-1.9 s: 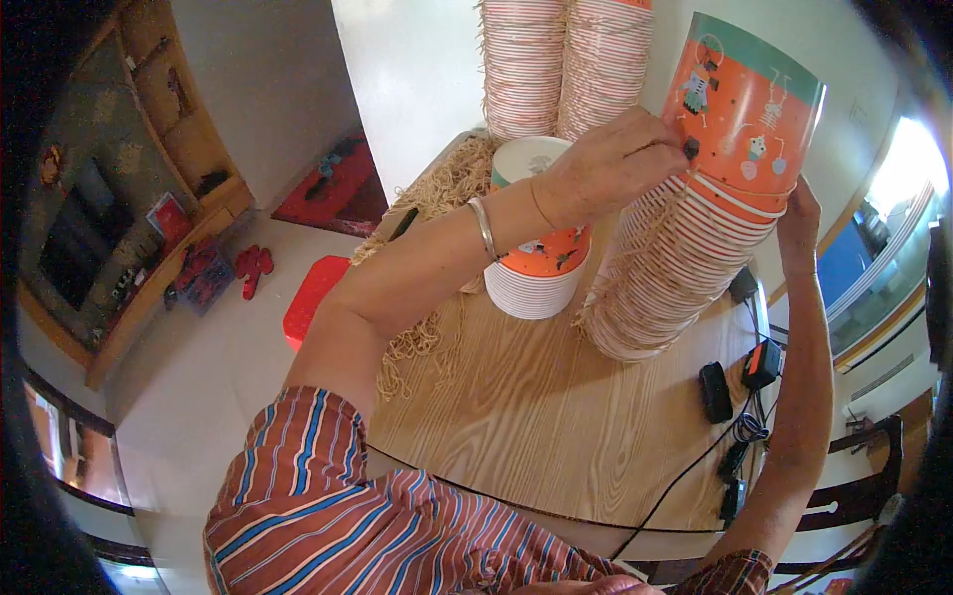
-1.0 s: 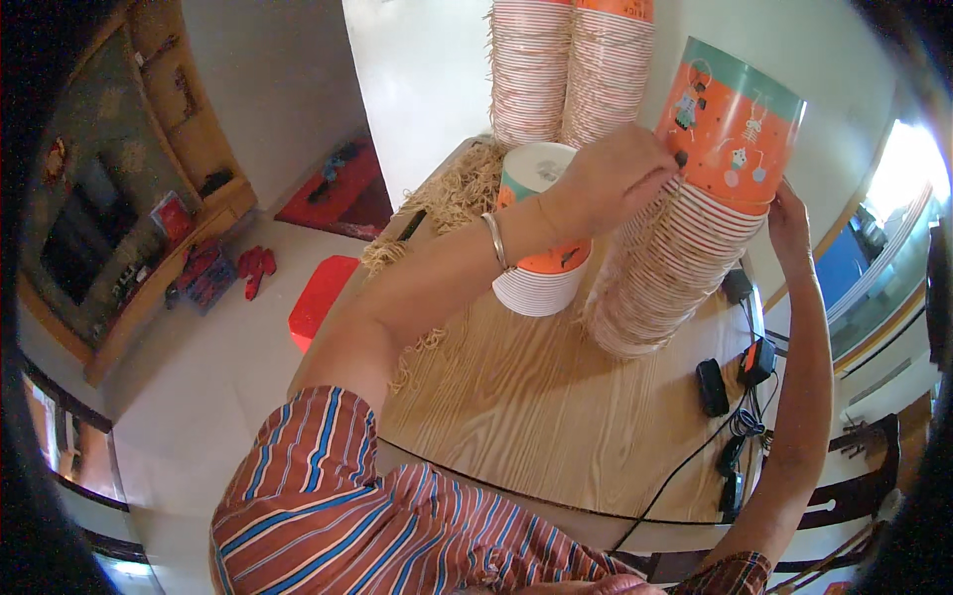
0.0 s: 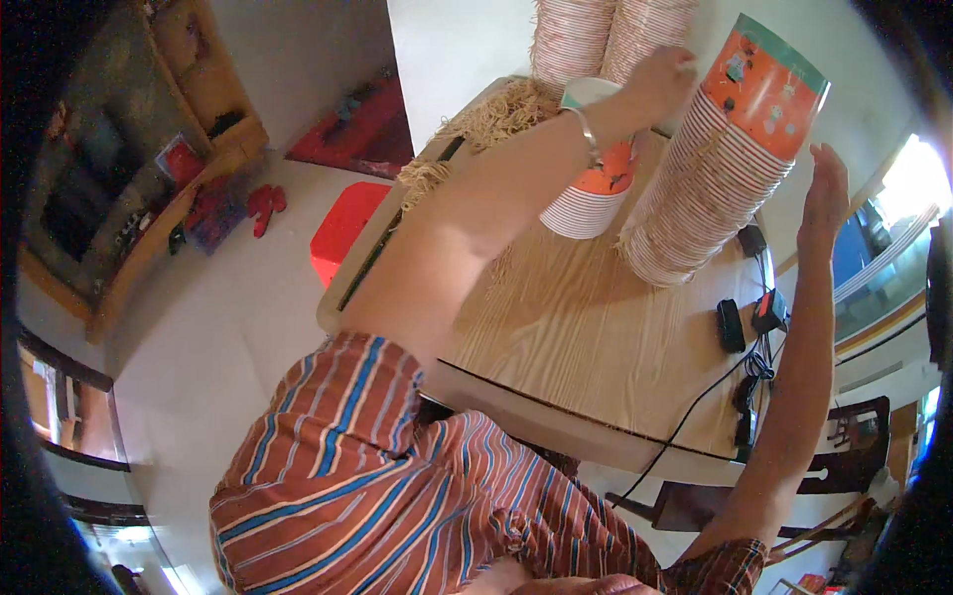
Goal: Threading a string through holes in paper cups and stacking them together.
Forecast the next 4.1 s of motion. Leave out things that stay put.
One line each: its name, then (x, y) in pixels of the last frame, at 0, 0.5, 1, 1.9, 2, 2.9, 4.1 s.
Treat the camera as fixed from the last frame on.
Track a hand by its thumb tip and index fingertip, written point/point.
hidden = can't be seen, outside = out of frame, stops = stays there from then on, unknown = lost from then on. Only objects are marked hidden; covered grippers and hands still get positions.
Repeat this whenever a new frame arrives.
orange and teal paper cup: (599, 138) (596, 137) (596, 125) (520, 321) (524, 330) (611, 335) (589, 328)
left hand: (688, 74)/(685, 60) (637, 152)/(609, 73) (638, 116)/(606, 39) (466, 248)/(500, 252) (469, 262)/(504, 271) (385, 308)/(385, 301) (484, 311)/(484, 301)
right hand: (817, 156)/(814, 144) (595, 285)/(596, 279) (589, 279)/(586, 270) (604, 321)/(605, 288) (602, 327)/(600, 299) (662, 301)/(663, 303) (471, 404)/(472, 395)

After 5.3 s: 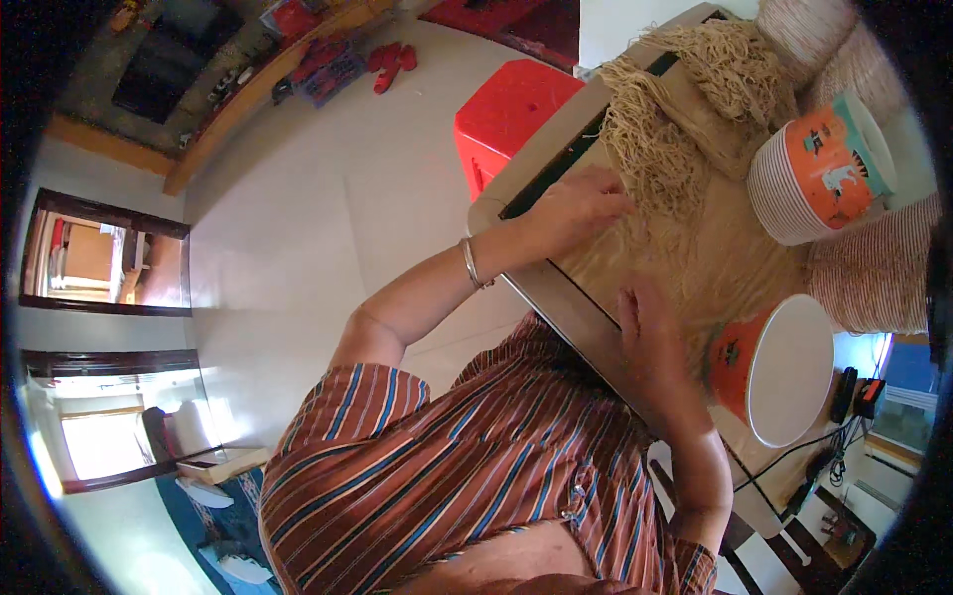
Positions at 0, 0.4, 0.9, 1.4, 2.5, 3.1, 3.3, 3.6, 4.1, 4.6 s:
piece of tan string: hidden (628, 233) (656, 239) (685, 295) (711, 296) (799, 287) (837, 328) (851, 352) (832, 372) (821, 366)
left hand: (611, 221)/(621, 211) (607, 237)/(611, 226) (655, 206)/(653, 208) (665, 291)/(673, 281) (712, 295)/(734, 290) outside unknown
right hand: (624, 302)/(627, 288) (637, 277)/(645, 260) (654, 278)/(659, 265) (680, 289)/(698, 256) (662, 329)/(680, 307) (764, 421)/(757, 420) (863, 441)/(848, 437) (874, 408)/(865, 398) (840, 385)/(849, 343) (830, 394)/(839, 382)

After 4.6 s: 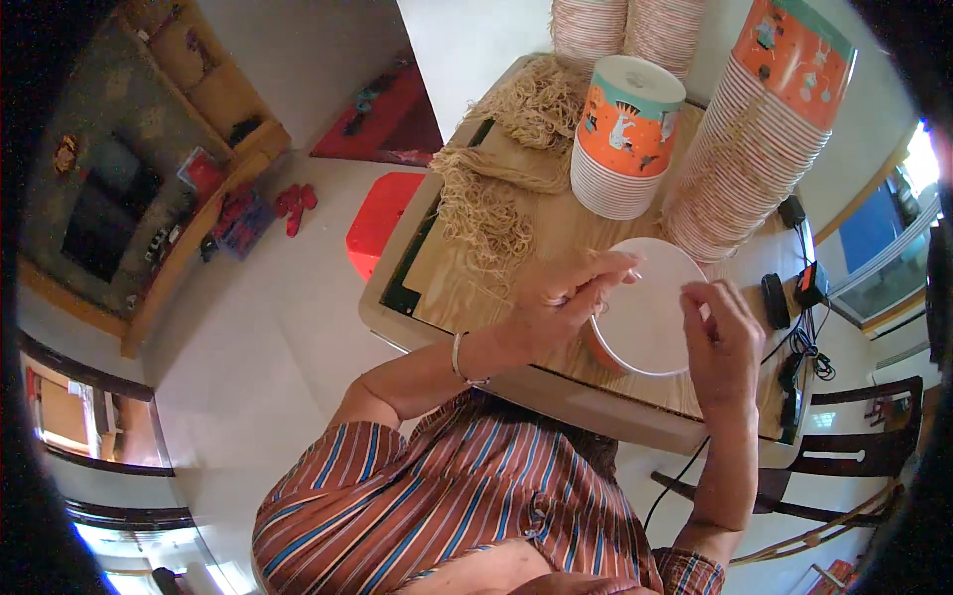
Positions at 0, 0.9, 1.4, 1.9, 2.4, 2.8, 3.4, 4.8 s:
piece of tan string: (663, 281) (634, 298) (644, 301) (640, 302) (619, 310) (618, 326) (610, 327) (612, 336)
left hand: (610, 281)/(630, 258) (626, 261)/(643, 235) (653, 292)/(628, 296) (630, 289)/(621, 303) (608, 314)/(607, 308) (613, 301)/(616, 291) (606, 262)/(608, 242) (608, 302)/(612, 280)
right hand: (696, 298)/(697, 283) (655, 286)/(649, 289) (647, 297)/(648, 301) (642, 309)/(646, 305) (631, 322)/(631, 314) (635, 313)/(641, 301) (640, 282)/(637, 290) (630, 293)/(625, 303)

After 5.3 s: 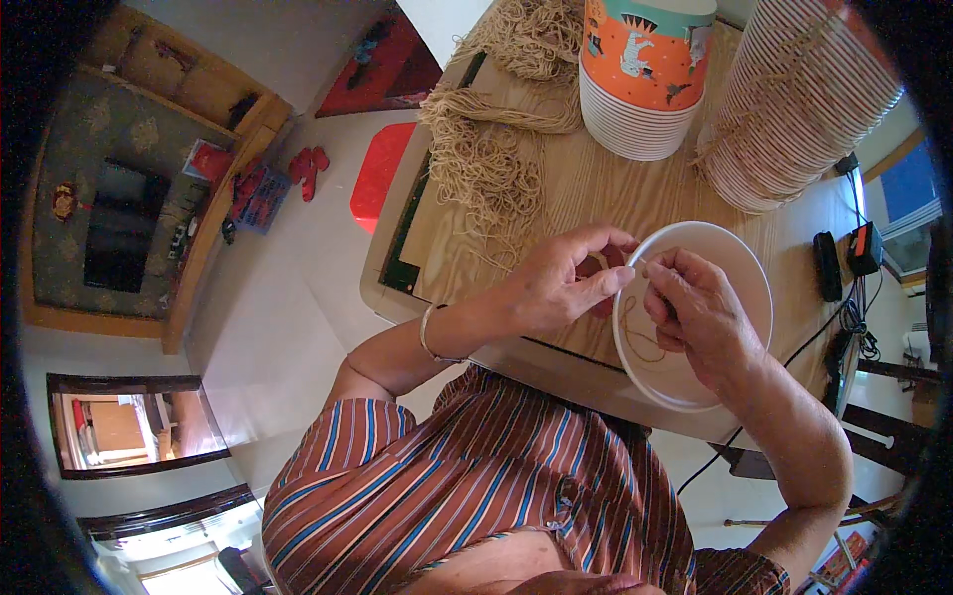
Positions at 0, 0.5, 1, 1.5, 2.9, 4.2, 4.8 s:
orange and teal paper cup: (691, 315) (693, 313) (694, 312) (735, 322) stops
piece of tan string: (636, 320) (634, 319) (636, 320) (668, 249) (692, 303) (695, 270) (703, 277)
left hand: (627, 277)/(633, 254) (619, 263)/(630, 255) (627, 254)/(627, 245) (659, 248)/(664, 231) (682, 286)/(691, 274) (693, 272)/(688, 262) (690, 289)/(694, 273)
right hand: (652, 266)/(651, 278) (649, 262)/(643, 278) (653, 258)/(641, 271) (649, 271)/(648, 277) (699, 263)/(700, 293) (701, 283)/(705, 280) (708, 281)/(716, 275)

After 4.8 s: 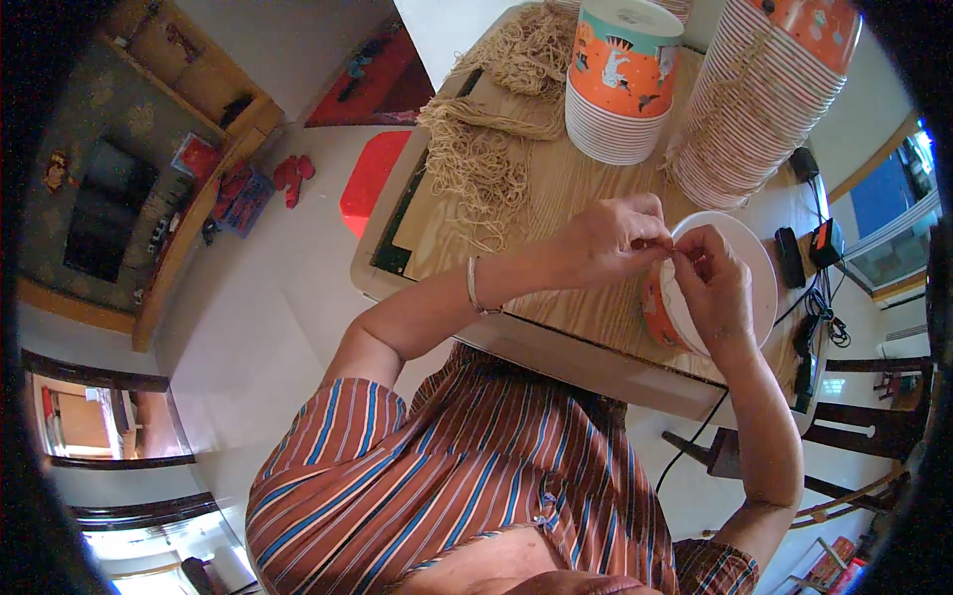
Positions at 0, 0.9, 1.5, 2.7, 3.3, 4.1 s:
piece of tan string: (672, 250) (666, 254) (662, 254) (659, 255) (660, 260) (662, 275)
right hand: (677, 254)/(683, 248) (675, 265)/(677, 258) (672, 265)/(672, 255) (673, 269)/(672, 260) (668, 275)/(671, 268) (675, 267)/(671, 272)

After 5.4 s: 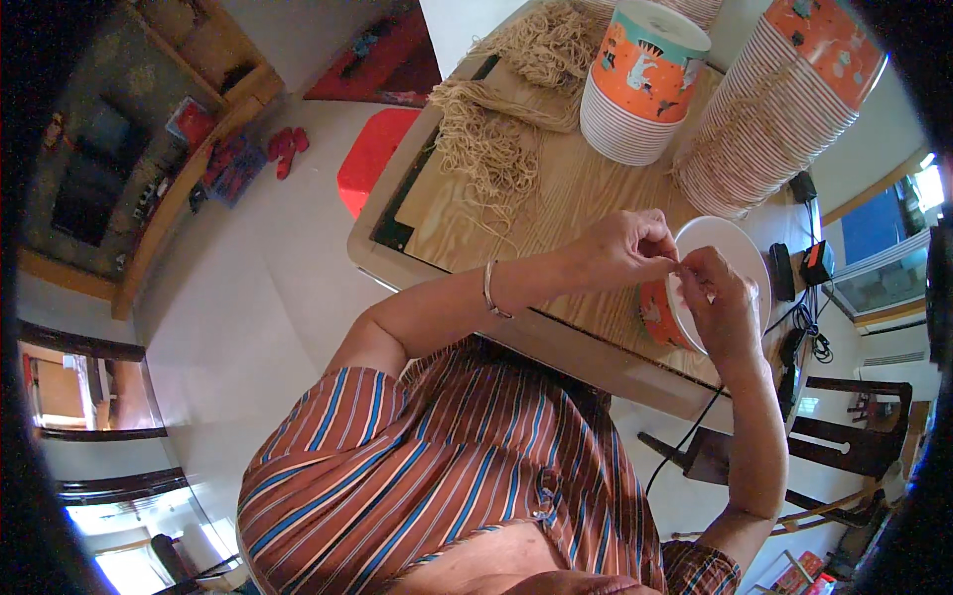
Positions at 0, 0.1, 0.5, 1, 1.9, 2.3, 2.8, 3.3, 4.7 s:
piece of tan string: (677, 268) (678, 269) (683, 270) (682, 269) (676, 272) (675, 274) (679, 268) (685, 271) (723, 246)
left hand: (672, 269)/(670, 263) (673, 272)/(671, 265) (675, 279)/(671, 267) (673, 277)/(672, 269) (669, 275)/(661, 268) (656, 279)/(652, 270) (668, 279)/(677, 258) (669, 283)/(668, 272) (639, 193)/(644, 187)
right hand: (685, 271)/(688, 271) (685, 267)/(688, 271) (689, 264)/(689, 278) (691, 267)/(690, 270) (689, 277)/(693, 277) (694, 274)/(699, 273) (688, 269)/(694, 271) (693, 260)/(707, 242) (789, 227)/(778, 258)

